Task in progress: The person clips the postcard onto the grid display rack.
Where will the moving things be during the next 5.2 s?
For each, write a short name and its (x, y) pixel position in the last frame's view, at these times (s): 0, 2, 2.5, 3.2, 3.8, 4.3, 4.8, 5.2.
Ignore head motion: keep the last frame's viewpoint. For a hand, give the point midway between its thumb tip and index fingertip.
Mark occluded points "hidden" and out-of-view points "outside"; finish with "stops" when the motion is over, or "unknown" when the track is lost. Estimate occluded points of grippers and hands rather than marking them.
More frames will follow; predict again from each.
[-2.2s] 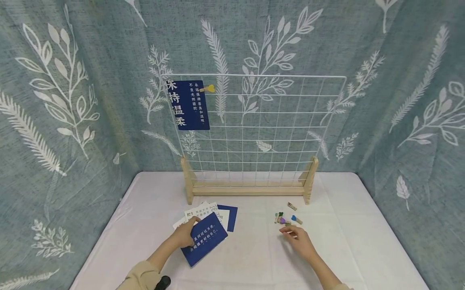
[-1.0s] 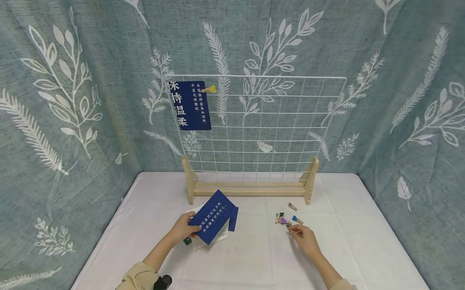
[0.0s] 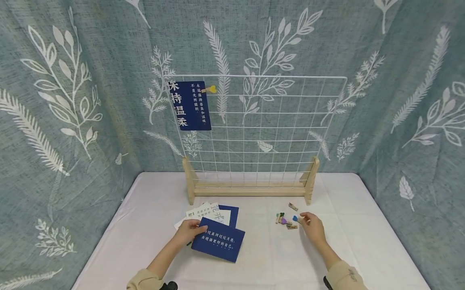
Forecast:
navy postcard with two horizontal lines of text: (219, 239) (227, 213) (231, 211) (236, 199) (242, 190) (245, 180) (250, 171) (251, 165)
wooden clip with blue heart: (296, 219) (300, 208) (307, 200) (303, 188) (294, 185) stops
left hand: (199, 226) (203, 215) (208, 212) (213, 200) (218, 191) (221, 181) (227, 172) (227, 168)
right hand: (291, 216) (286, 202) (293, 197) (289, 186) (282, 185) (282, 183) (281, 181) (282, 185)

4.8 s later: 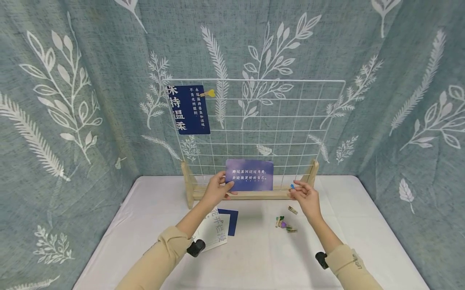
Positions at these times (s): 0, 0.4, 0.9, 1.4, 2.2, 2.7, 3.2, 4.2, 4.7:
navy postcard with two horizontal lines of text: (249, 175) (250, 169) (250, 161) (249, 151) (246, 128) (247, 118) (247, 111) (252, 106) (253, 106)
wooden clip with blue heart: (293, 187) (293, 189) (295, 186) (293, 190) (290, 191) (286, 190) (282, 170) (289, 90) (285, 91)
left hand: (226, 176) (226, 172) (225, 166) (224, 158) (220, 136) (220, 127) (219, 120) (224, 115) (225, 115)
right hand: (281, 185) (282, 188) (284, 184) (279, 187) (277, 188) (275, 187) (273, 167) (284, 91) (279, 92)

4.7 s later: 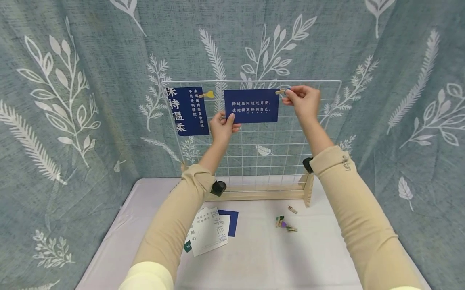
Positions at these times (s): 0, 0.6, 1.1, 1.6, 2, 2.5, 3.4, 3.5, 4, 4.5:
left hand: (224, 116) (223, 114) (216, 117) (214, 123) (218, 123) (223, 121) (217, 125) (217, 126) (215, 130) (213, 138)
right hand: (276, 93) (278, 92) (282, 96) (285, 100) (282, 98) (278, 92) (281, 96) (280, 97) (283, 102) (283, 114)

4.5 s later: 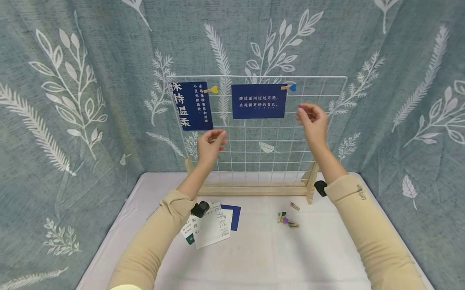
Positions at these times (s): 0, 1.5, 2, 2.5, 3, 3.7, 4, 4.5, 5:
left hand: (217, 133) (202, 172) (201, 186) (200, 194) (200, 202) (201, 207) (202, 209) (201, 216) (200, 221)
right hand: (288, 109) (288, 161) (286, 177) (284, 191) (285, 199) (289, 208) (292, 211) stops

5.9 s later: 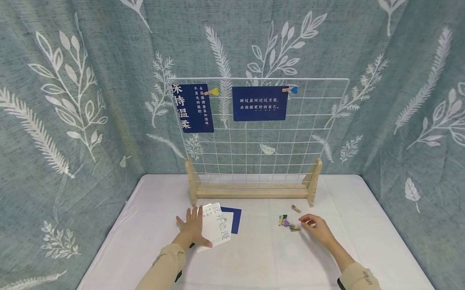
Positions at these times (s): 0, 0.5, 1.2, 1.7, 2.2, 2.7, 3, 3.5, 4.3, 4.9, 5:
white postcard with large grey characters: (214, 226) (214, 223) (216, 217) (217, 220) (218, 218) (217, 214) (217, 212) (216, 204) (222, 207) stops
left hand: (198, 223) (200, 214) (204, 211) (201, 210) (202, 216) (203, 215) (204, 215) (201, 206) stops

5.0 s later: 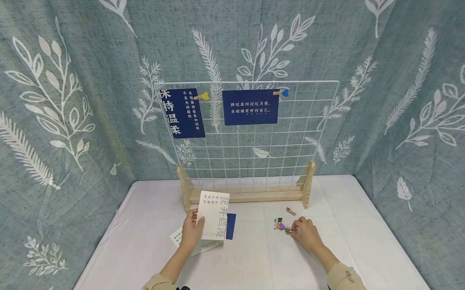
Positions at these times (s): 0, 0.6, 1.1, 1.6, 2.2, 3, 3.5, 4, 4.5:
white postcard with large grey characters: (213, 215) (215, 216) (214, 215) (212, 215) (214, 214) (218, 214) (218, 214) (222, 213) (225, 212)
wooden clip with green heart: (290, 232) (290, 232) (290, 231) (292, 228) (292, 221) (289, 209) (289, 207) (286, 207) (290, 206)
left hand: (194, 212) (197, 212) (195, 212) (194, 213) (195, 212) (199, 211) (200, 211) (204, 210) (206, 210)
right hand: (281, 230) (281, 231) (282, 231) (283, 228) (283, 221) (280, 208) (278, 206) (277, 207) (280, 206)

